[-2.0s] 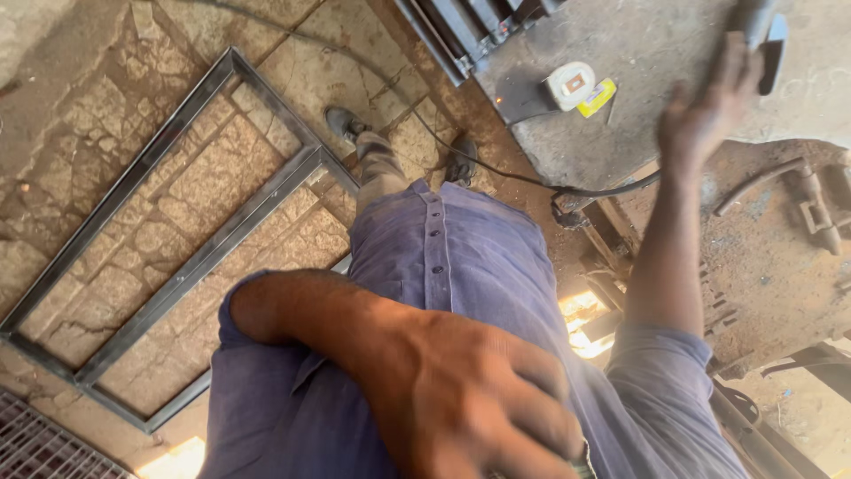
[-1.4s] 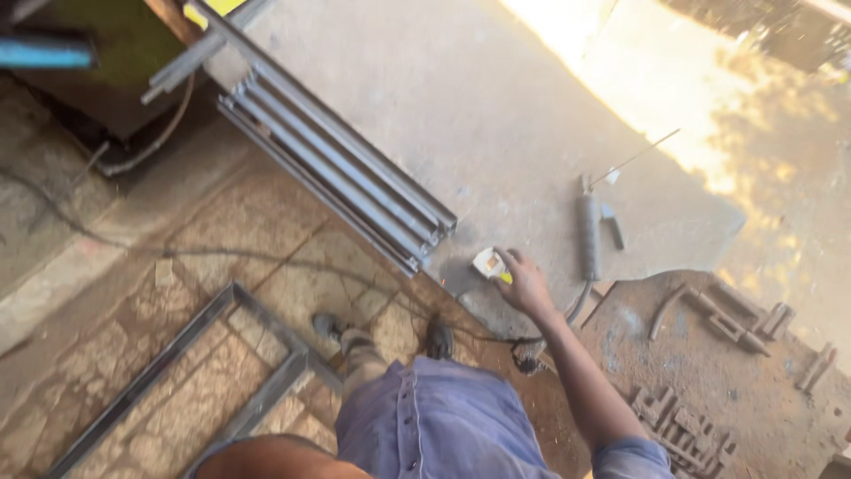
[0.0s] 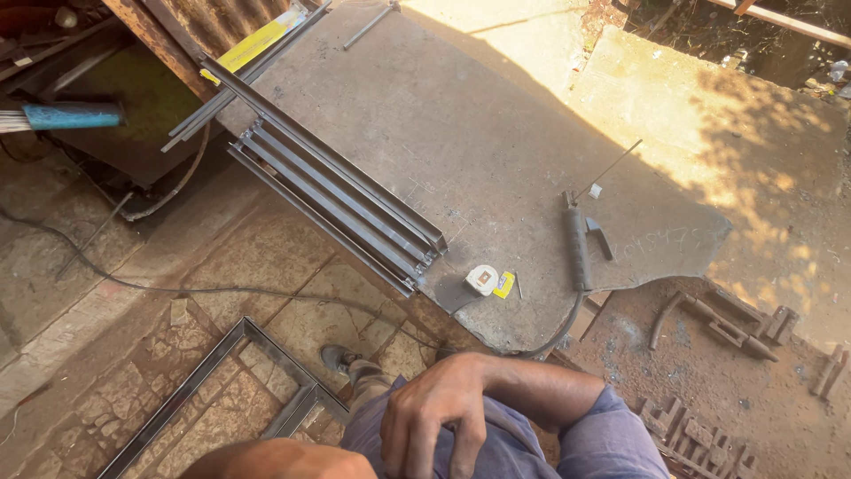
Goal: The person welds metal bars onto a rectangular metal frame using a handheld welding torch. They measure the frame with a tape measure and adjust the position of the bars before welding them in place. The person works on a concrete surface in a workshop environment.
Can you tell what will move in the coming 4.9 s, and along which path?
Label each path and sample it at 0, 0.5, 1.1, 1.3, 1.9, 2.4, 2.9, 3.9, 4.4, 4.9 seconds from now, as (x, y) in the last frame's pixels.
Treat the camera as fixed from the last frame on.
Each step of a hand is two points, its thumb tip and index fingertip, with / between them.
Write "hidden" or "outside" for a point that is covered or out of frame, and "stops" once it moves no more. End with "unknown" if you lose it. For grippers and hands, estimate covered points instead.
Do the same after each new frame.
welded angle-iron rack frame: (335, 193) (335, 193) (335, 193) (335, 193) (335, 193) (328, 175) (319, 174) (170, 142) (212, 98) (306, 91)
left hand: outside outside outside outside/(224, 445) outside (119, 286)/(126, 284) (207, 214)/(228, 226) (57, 105)/(115, 83) unknown
right hand: outside outside (426, 446)/(396, 436) (365, 364)/(344, 387) (191, 176)/(202, 176) (307, 147)/(318, 131) (301, 138)/(317, 145) (203, 145)/(213, 158) (248, 146)/(250, 141) (283, 136)/(281, 153)

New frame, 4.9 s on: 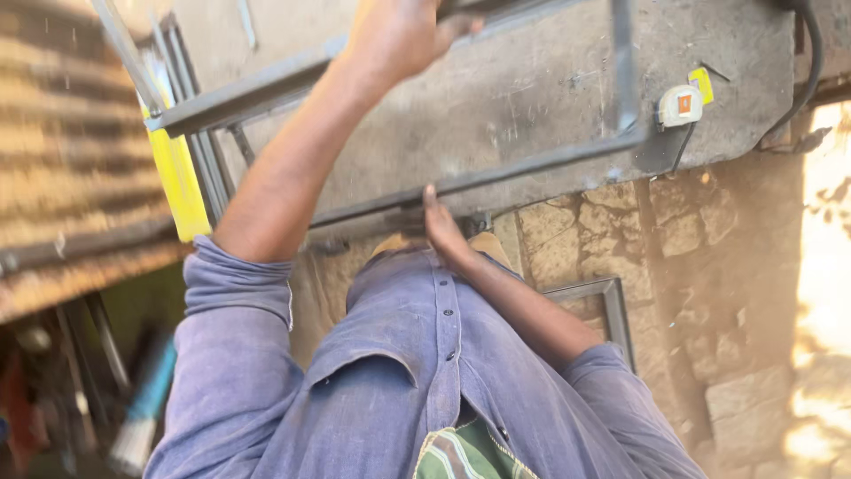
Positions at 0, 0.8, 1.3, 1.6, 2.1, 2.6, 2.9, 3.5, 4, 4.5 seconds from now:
welded angle-iron rack frame: (399, 113) (439, 95) (474, 89) (478, 93) (484, 118) (472, 114) (464, 108) (439, 129) stops
thin square steel bar: hidden hidden hidden hidden hidden hidden hidden (244, 182) (230, 167) (284, 150)
thin square steel bar: hidden hidden hidden hidden hidden hidden hidden (248, 180) (235, 165) (286, 152)
left hand: (480, 31)/(456, 8) (492, 45)/outside (428, 198)/(404, 161) (442, 194)/(407, 148) (461, 206)/(417, 166) (461, 207)/(414, 168) (390, 205)/(337, 200) (256, 194)/(249, 208) (253, 211)/(262, 230) (252, 240)/(242, 248)
right hand: (428, 178)/(415, 192) (491, 147)/(486, 148) (474, 112)/(476, 102) (494, 149)/(486, 117) (496, 156)/(486, 145) (499, 178)/(493, 141) (528, 166)/(534, 127) (500, 164)/(507, 127) (474, 215)/(489, 183) (394, 202)/(403, 165)

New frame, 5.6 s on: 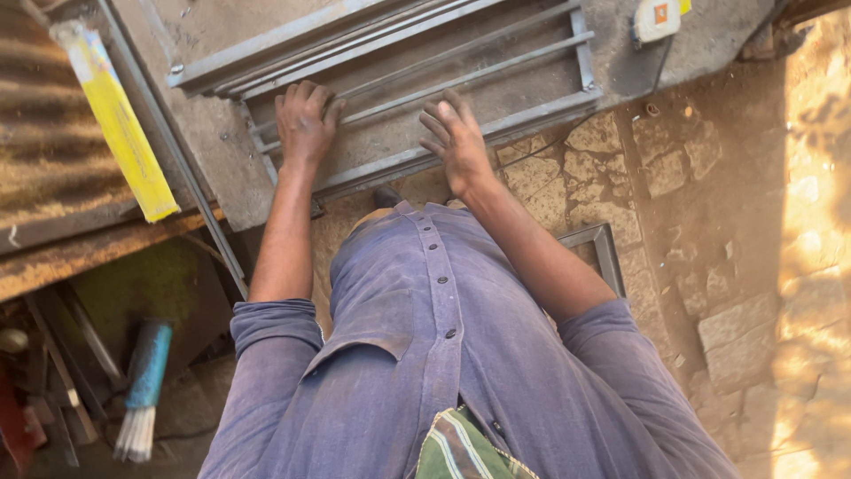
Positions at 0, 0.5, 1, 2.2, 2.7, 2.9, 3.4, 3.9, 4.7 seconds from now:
thin square steel bar: (425, 93) (432, 70) (432, 70) (432, 70) (432, 70) (432, 70) (434, 65) (425, 77) (433, 82)
thin square steel bar: (415, 67) (427, 53) stops
smartphone in reddish case: hidden hidden hidden (348, 314) (290, 301) (287, 300) (346, 297) (345, 288) hidden
left hand: (344, 94)/(329, 92) (373, 298)/(376, 273) (386, 245)/(382, 234) (338, 332)/(342, 310) (272, 334)/(297, 286) (270, 333)/(296, 288) (345, 303)/(348, 284) (346, 290)/(350, 276) (351, 273)/(349, 259)
right hand: (443, 98)/(448, 84) (442, 155)/(421, 148) (405, 209)/(388, 201) (379, 198)/(365, 189) (381, 96)/(375, 83) (386, 90)/(380, 79) (421, 75)/(399, 63) (405, 80)/(389, 77) (396, 87)/(369, 80)

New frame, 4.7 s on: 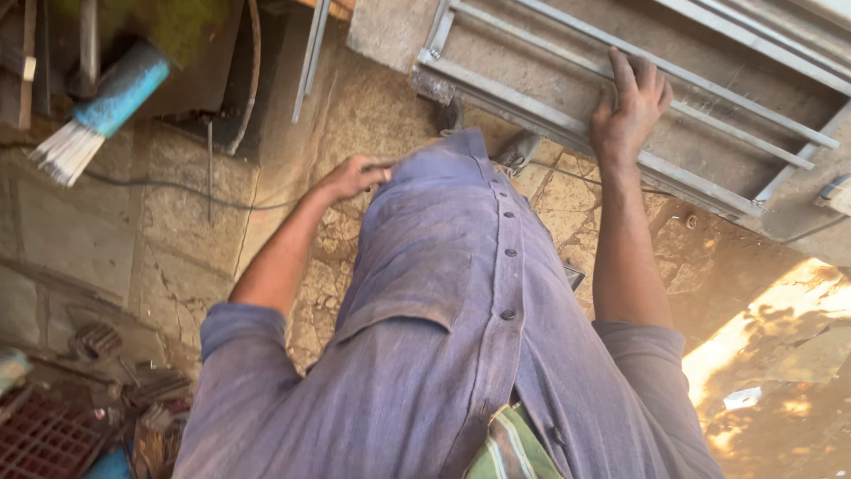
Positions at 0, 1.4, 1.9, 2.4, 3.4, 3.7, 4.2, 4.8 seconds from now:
white tape measure: (839, 196) (839, 196) (839, 196) (839, 196) (839, 196) outside (715, 140) (506, 81)
left hand: (392, 175)/(394, 158) (376, 110)/(390, 100) unknown
right hand: (611, 64)/(598, 35) (844, 150)/outside unknown

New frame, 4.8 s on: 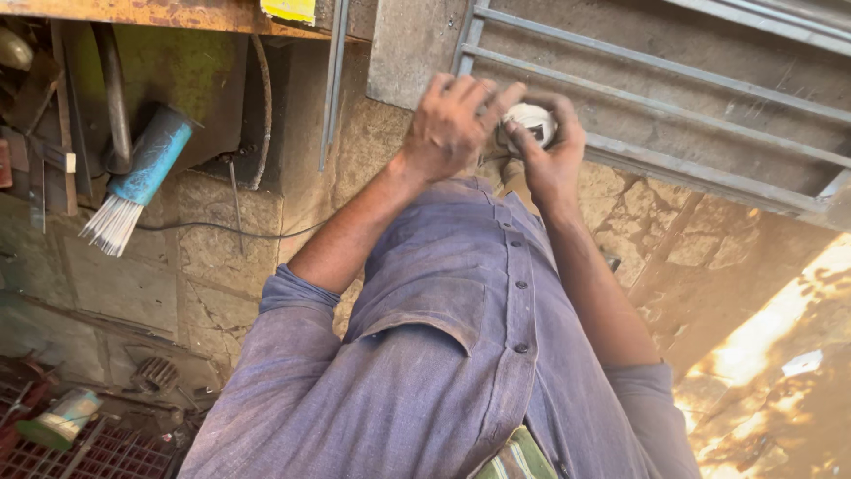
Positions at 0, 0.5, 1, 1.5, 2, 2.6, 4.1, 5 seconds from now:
white tape measure: (528, 126) (477, 157) (479, 121) (479, 121) (455, 199) (451, 185) (462, 140) (471, 118)
thin square steel bar: (654, 105) (654, 105) (654, 105) (654, 105) (617, 99) (614, 93) (617, 100) (617, 100)
thin square steel bar: (669, 64) (669, 64) (640, 51) (635, 35) (632, 27) (632, 27) (625, 44) (631, 53)
left hand: (500, 108)/(511, 83) (459, 23)/(454, 5) (467, 15)/(467, 0) (464, 12)/outside (452, 60)/(454, 41) (451, 49)/(451, 36) (454, 9)/(445, 4) (457, 2)/outside
right hand: (511, 128)/(526, 104) (461, 152)/(469, 133) (466, 112)/(469, 101) (465, 116)/(469, 101) (443, 196)/(449, 180) (439, 179)/(444, 165) (450, 130)/(455, 116) (459, 103)/(463, 94)

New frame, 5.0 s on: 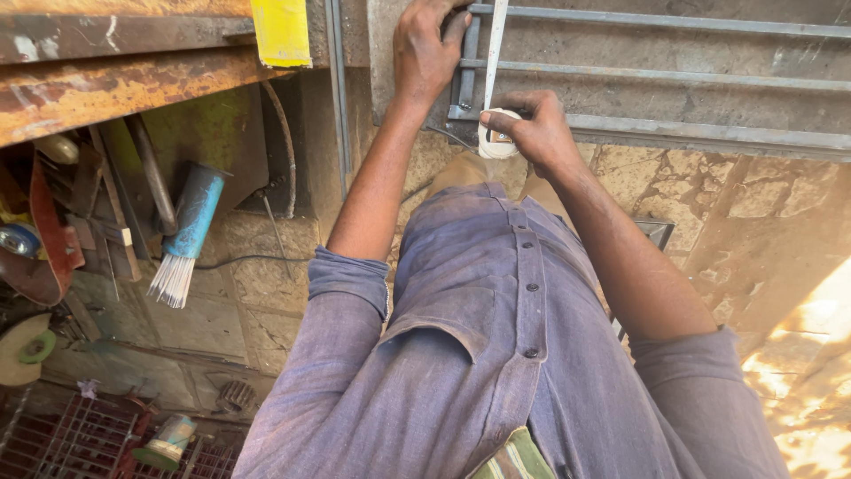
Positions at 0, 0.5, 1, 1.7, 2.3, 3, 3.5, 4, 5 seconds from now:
white tape measure: (499, 133) (561, 184) (709, 239) (774, 258) (773, 257) (798, 250) (800, 237) (803, 234) outside
thin square steel bar: (658, 76) (658, 76) (658, 76) (671, 79) (680, 81) (705, 86) stops
thin square steel bar: (665, 20) (643, 20) (643, 20) (643, 20) (643, 20) (649, 28) (640, 25) (633, 22) (659, 27)
left hand: (467, 15)/outside (573, 99)/(546, 104) (767, 142)/(774, 87) (770, 96)/(782, 78) (764, 93)/(769, 77) (784, 64)/(807, 30) (785, 46)/(791, 30) (775, 41)/(779, 26) (788, 58)/(810, 19)
right hand: (483, 118)/(486, 106) (544, 186)/(553, 160) (699, 237)/(713, 221) (765, 255)/(778, 240) (763, 255)/(773, 242) (791, 247)/(794, 234) (787, 233)/(797, 218) (792, 231)/(800, 216) outside

